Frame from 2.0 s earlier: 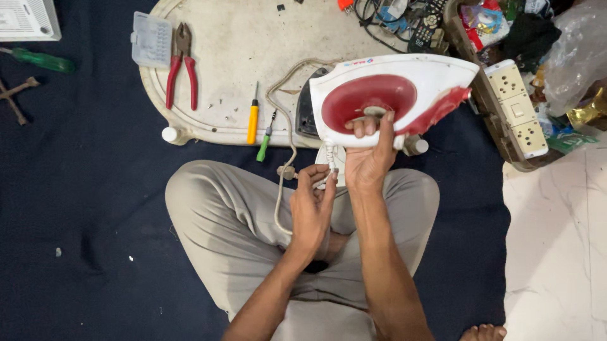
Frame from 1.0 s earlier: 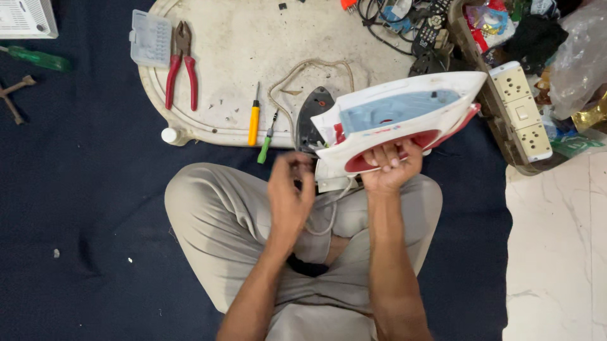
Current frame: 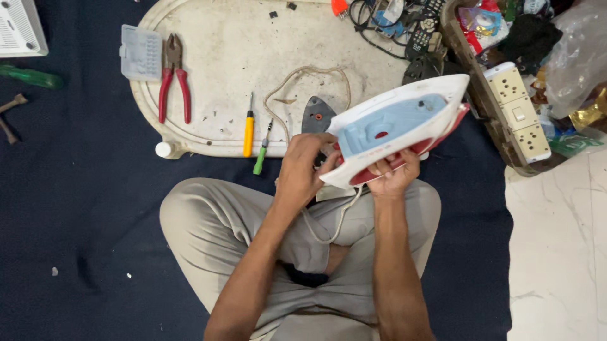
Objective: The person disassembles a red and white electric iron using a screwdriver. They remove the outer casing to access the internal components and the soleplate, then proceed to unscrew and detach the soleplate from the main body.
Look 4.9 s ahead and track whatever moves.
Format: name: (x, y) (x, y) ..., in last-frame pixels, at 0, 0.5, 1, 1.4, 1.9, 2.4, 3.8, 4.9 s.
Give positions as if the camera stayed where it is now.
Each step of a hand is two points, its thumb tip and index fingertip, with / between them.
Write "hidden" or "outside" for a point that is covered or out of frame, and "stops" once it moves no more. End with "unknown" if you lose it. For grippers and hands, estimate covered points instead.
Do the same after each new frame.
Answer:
red and white iron casing: (396, 131) (404, 134) (389, 117) (380, 118) (378, 114) (367, 114) (375, 107) (406, 117)
grey iron soleplate: (318, 123) (318, 123) (318, 123) (318, 123) (318, 123) (318, 123) (318, 123) (333, 106)
left hand: (339, 155)/(334, 139) (331, 148)/(333, 131) (317, 141)/(319, 123) (328, 154)/(313, 125) (324, 157)/(320, 147) (324, 157)/(320, 142) (319, 153)/(321, 138) (329, 152)/(321, 138)
right hand: (406, 149)/(396, 150) (398, 131)/(380, 114) (422, 141)/(400, 120) (371, 139)/(390, 116) (369, 138)/(365, 115) (360, 138)/(359, 119) (333, 152)/(354, 157) (369, 142)/(390, 151)

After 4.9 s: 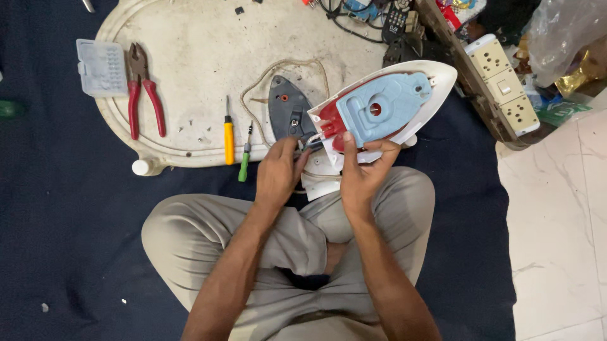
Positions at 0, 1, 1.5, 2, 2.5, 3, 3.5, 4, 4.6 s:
red and white iron casing: (381, 108) (378, 119) (367, 147) stops
grey iron soleplate: (291, 114) (292, 114) (291, 114) (292, 115) (294, 109) (299, 104) (299, 105) (299, 103) (292, 113)
left hand: (308, 152)/(297, 138) (287, 144)/(285, 134) (286, 143)/(271, 128) (285, 141)/(273, 132) (282, 139)/(271, 127) (283, 136)/(268, 113) (282, 135)/(269, 112) (282, 137)/(265, 115) (270, 130)/(257, 111)
right hand: (347, 138)/(369, 145) (360, 128)/(373, 131) (301, 157)/(306, 128) (298, 136)/(313, 118) (301, 129)/(320, 113) (317, 112)/(325, 100) (315, 111)/(319, 98) (318, 116)/(319, 95) (310, 122)/(312, 109)

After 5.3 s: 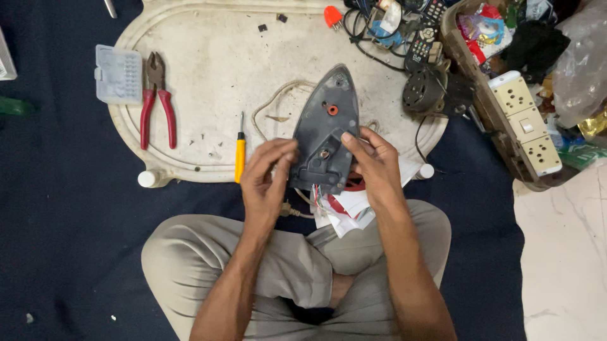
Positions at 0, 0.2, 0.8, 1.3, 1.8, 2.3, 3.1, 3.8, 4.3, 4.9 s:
grey iron soleplate: (327, 131) (326, 132) (334, 133) (340, 130) (336, 130) (332, 128) (332, 128) (322, 133) (306, 140) (299, 144)
small light green screwdriver: (254, 194) (254, 194) (254, 194) (254, 194) (257, 159) (262, 152) (289, 174) (296, 170) (292, 166) (289, 168)
left hand: (289, 158)/(294, 145) (289, 156)/(295, 145) (268, 152)/(286, 142) (313, 166)/(314, 148) (267, 175)/(262, 171) (262, 162)/(258, 161) (302, 178)/(289, 159) (309, 173)/(295, 157) (304, 169)/(292, 152) (302, 173)/(290, 155)
right hand: (347, 140)/(344, 130) (346, 139)/(344, 130) (356, 133)/(353, 128) (356, 135)/(360, 128) (355, 134)/(357, 127) (351, 132)/(354, 127) (352, 130)/(354, 128) (341, 131)/(338, 132) (324, 139)/(319, 137) (317, 144)/(311, 144)

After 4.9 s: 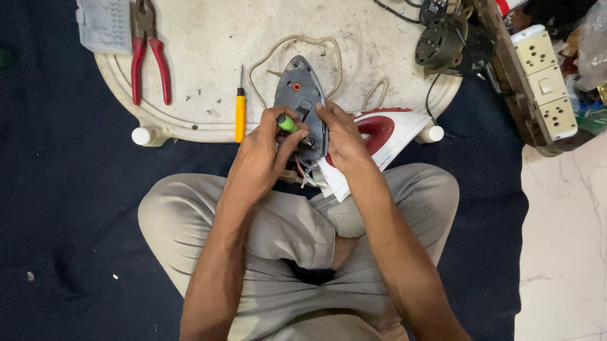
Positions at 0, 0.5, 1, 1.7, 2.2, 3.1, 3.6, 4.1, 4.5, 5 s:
small light green screwdriver: (289, 125) (298, 131) (299, 136) (294, 138) (295, 136) (289, 131) (296, 134) (307, 134) (318, 144) (306, 147)
left hand: (302, 134)/(290, 114) (305, 143)/(303, 118) (313, 141)/(298, 114) (304, 137)/(285, 123) (289, 134)/(281, 116) (287, 125)/(270, 112) (298, 131)/(286, 114) (308, 142)/(301, 124) (319, 154)/(317, 130) (316, 145)/(296, 134)

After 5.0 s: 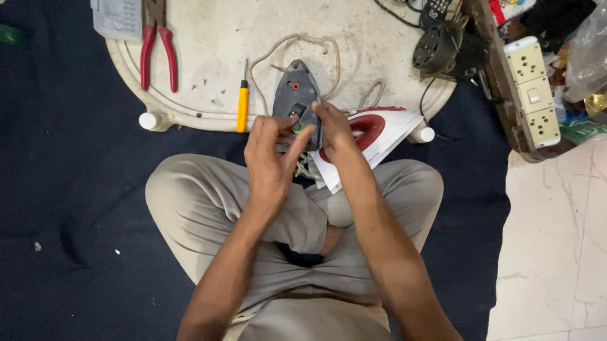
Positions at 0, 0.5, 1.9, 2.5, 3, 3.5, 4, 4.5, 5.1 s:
small light green screwdriver: (303, 131) (305, 129) (309, 126) (293, 112) (308, 122) (311, 124) (311, 127) (318, 120) (319, 120)
left hand: (312, 132)/(295, 120) (311, 139)/(311, 114) (308, 135)/(305, 109) (305, 120)/(287, 100) (316, 126)/(306, 110) (319, 132)/(311, 114) (321, 132)/(313, 115) (323, 126)/(315, 103) (323, 130)/(322, 109)

